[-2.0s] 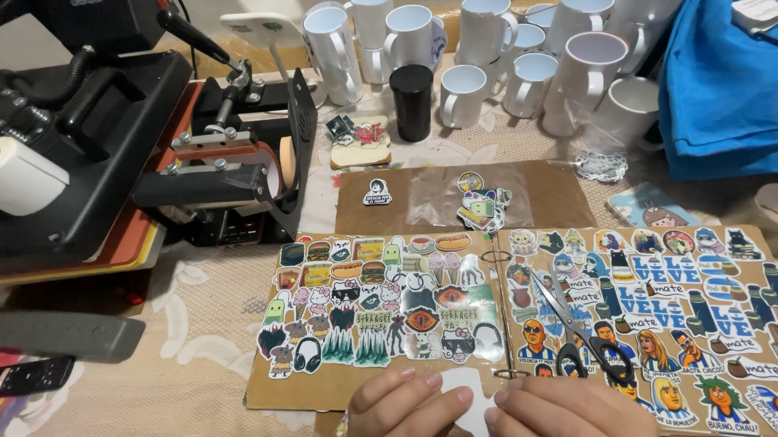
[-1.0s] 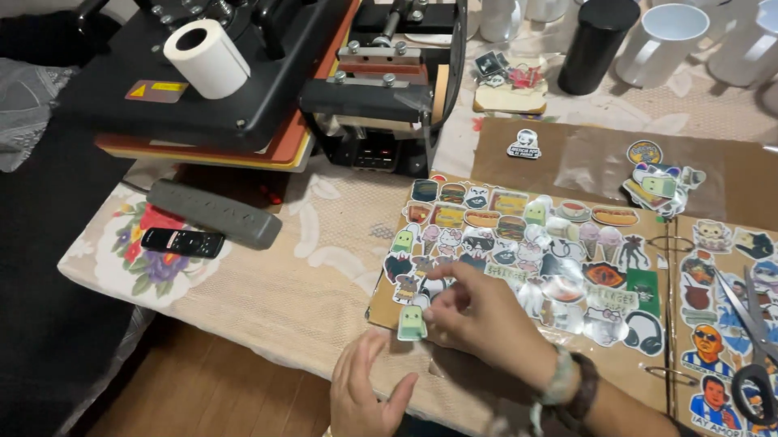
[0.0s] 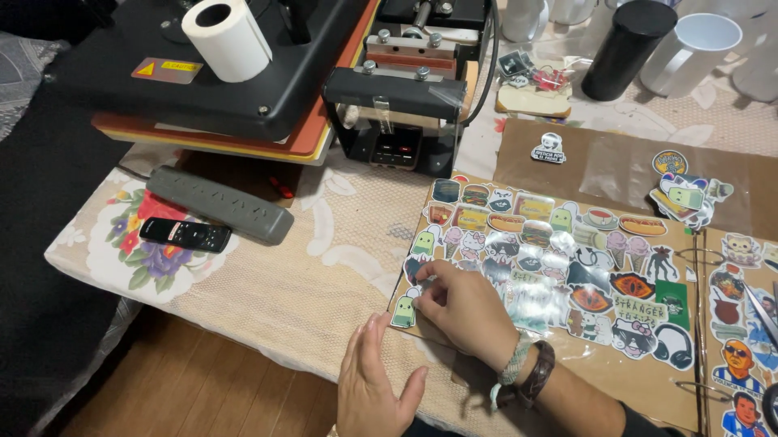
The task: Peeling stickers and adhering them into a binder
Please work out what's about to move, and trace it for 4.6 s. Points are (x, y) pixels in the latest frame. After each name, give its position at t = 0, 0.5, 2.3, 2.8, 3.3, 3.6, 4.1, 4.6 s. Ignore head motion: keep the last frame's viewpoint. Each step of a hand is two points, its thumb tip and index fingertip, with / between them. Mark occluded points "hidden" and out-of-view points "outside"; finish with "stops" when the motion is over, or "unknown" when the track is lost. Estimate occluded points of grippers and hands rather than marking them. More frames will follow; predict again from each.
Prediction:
black-handled scissors: (766, 325) (766, 325) (766, 325) (766, 325) (766, 325) (766, 325) (766, 325) outside
left hand: (424, 365)/(373, 323) (424, 368)/(381, 325) (441, 354)/(381, 262) (469, 346)/(461, 285) (580, 337)/(569, 284) (454, 269)/(404, 233) (435, 255)/(394, 228) (538, 289)/(543, 264)

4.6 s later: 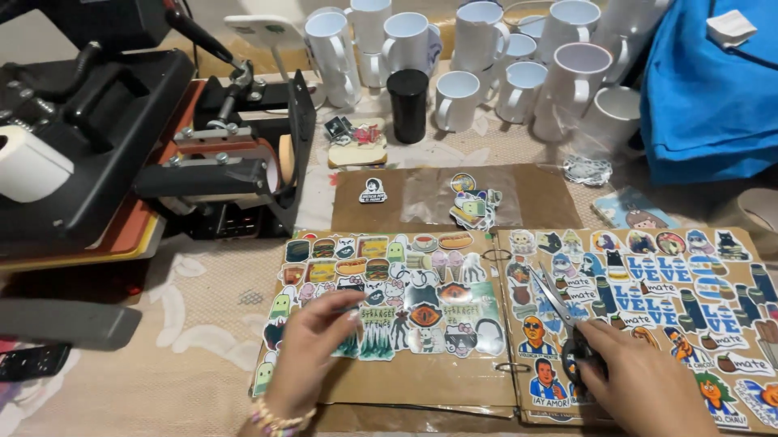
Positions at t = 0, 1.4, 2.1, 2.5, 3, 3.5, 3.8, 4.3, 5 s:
black-handled scissors: (569, 328) (484, 279) (455, 321) (445, 325) (444, 322) (446, 312) (440, 311) (548, 259) (540, 278)
left hand: (358, 317)/(363, 293) (450, 315)/(438, 268) (410, 285)/(416, 280) (405, 280)/(412, 279) (403, 281)/(408, 274) (405, 278)/(391, 262) (403, 277)/(391, 257) (386, 279)/(370, 257) (394, 281)/(381, 256)
right hand: (584, 363)/(580, 324) (462, 307)/(470, 295) (435, 359)/(459, 334) (426, 363)/(451, 348) (425, 361)/(454, 350) (441, 335)/(455, 318) (444, 335)/(452, 314) (549, 296)/(555, 260) (470, 217)/(473, 192)

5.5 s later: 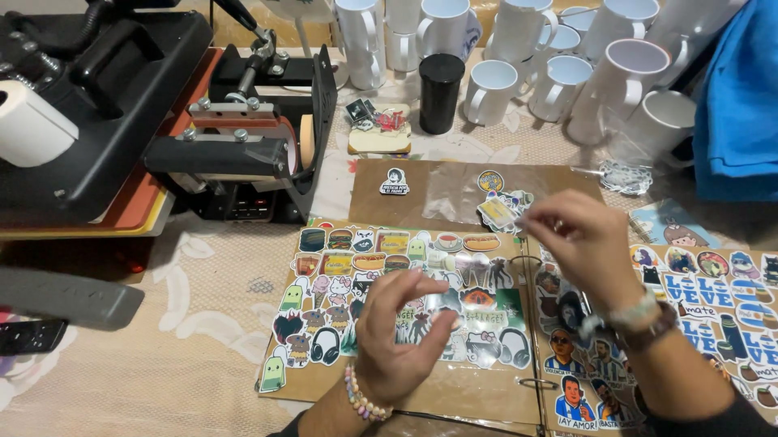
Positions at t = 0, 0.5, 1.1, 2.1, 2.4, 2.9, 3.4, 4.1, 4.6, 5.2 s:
green cartoon sticker: (525, 223) (512, 388) (508, 397) (486, 358) (395, 405) (292, 385) (295, 378) (298, 379) stops
left hand: (454, 316)/(421, 277) (483, 396)/(477, 403) (484, 412)/(498, 393) (471, 365)/(420, 282) outside/(328, 426) outside/(255, 405) outside/(258, 414) outside/(261, 418) outside/(263, 413) outside/(282, 385)
right hand: (521, 229)/(522, 225) (553, 415)/(526, 386) (551, 417)/(523, 398) (506, 357)/(505, 345) (415, 389)/(412, 374) (311, 369)/(317, 361) (314, 364)/(317, 356) (310, 360)/(311, 361) (308, 361)/(309, 359) (379, 368)/(386, 319)

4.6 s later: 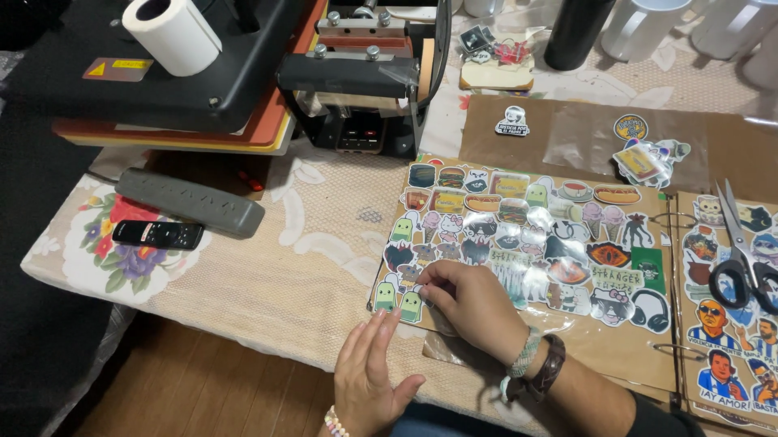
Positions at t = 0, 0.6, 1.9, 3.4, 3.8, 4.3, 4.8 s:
black-handled scissors: (739, 255) (739, 255) (740, 247) (604, 377) (621, 366) (642, 376) outside
left hand: (423, 379)/(387, 328) (452, 389)/(406, 306) (516, 332)/(520, 320) (554, 321)/(558, 315) (556, 321)/(547, 290) (589, 320)/(587, 288) (539, 281)/(518, 246)
right hand: (421, 290)/(421, 289) (515, 303)/(525, 256) (729, 283)/(755, 254) (613, 415)/(593, 412) (600, 401)/(610, 379) (646, 396)/(632, 370) (756, 368)/outside

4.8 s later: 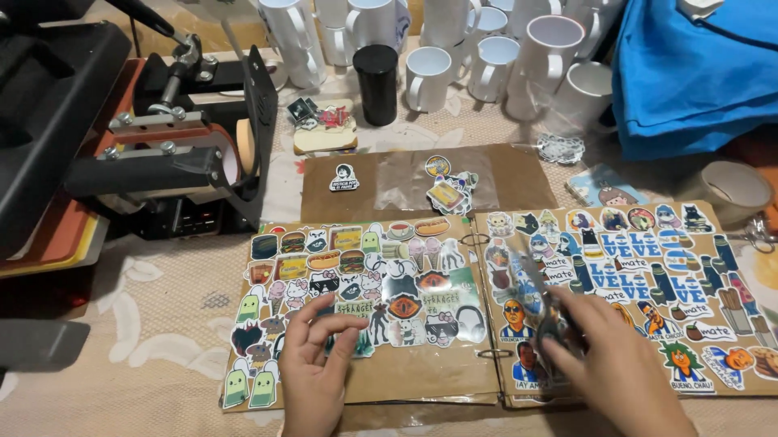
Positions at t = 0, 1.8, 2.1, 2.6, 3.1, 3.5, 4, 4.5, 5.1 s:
black-handled scissors: (543, 303) (555, 290) stops
yellow rectangular sticker: (446, 194) (459, 423) (450, 425) (451, 434) outside (422, 424) (393, 400) (331, 421) (297, 390)
left hand: (353, 329)/(334, 299) outside outside outside outside (396, 420)/(327, 376) (373, 403)/(325, 334) outside/(242, 417) outside/(246, 413)
right hand: (543, 347)/(549, 290) outside/(487, 432) outside/(483, 435) outside outside (441, 431)/(451, 418) (402, 431)/(408, 374) outside/(338, 395) (304, 413)/(304, 368)

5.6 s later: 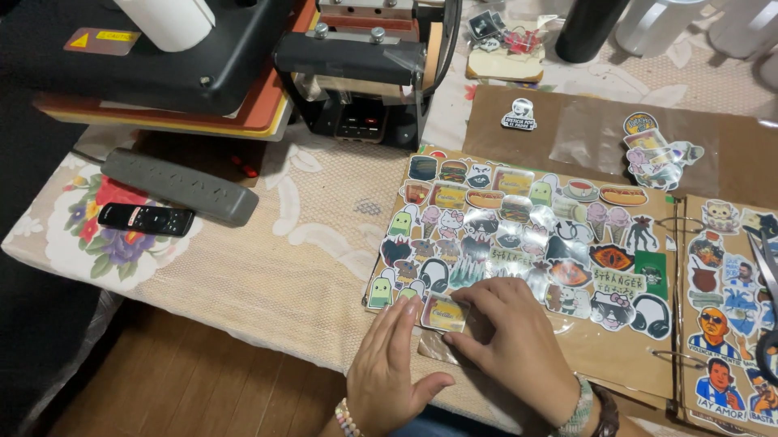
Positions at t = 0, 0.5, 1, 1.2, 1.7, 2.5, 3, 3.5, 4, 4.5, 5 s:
yellow rectangular sticker: (445, 313) (453, 311) (450, 312) (453, 312) (464, 312) stops
left hand: (455, 381)/(414, 309) (458, 382)/(415, 308) (460, 382)/(415, 308) (480, 402)/(439, 315) (492, 409)/(465, 309) (557, 368)/(557, 335) (457, 330)/(465, 315) (439, 322)/(445, 304) (414, 312)/(414, 290) (426, 319)/(427, 297) (421, 318)/(421, 297)
right hand: (448, 336)/(456, 299) (456, 333)/(463, 298) (453, 334)/(460, 297) (453, 333)/(461, 297) (460, 331)/(466, 288) (662, 348)/(666, 328) (654, 142)/(667, 143) (665, 141)/(680, 130) (700, 156)/(681, 145) (679, 137)/(675, 134) (647, 158)/(666, 134)

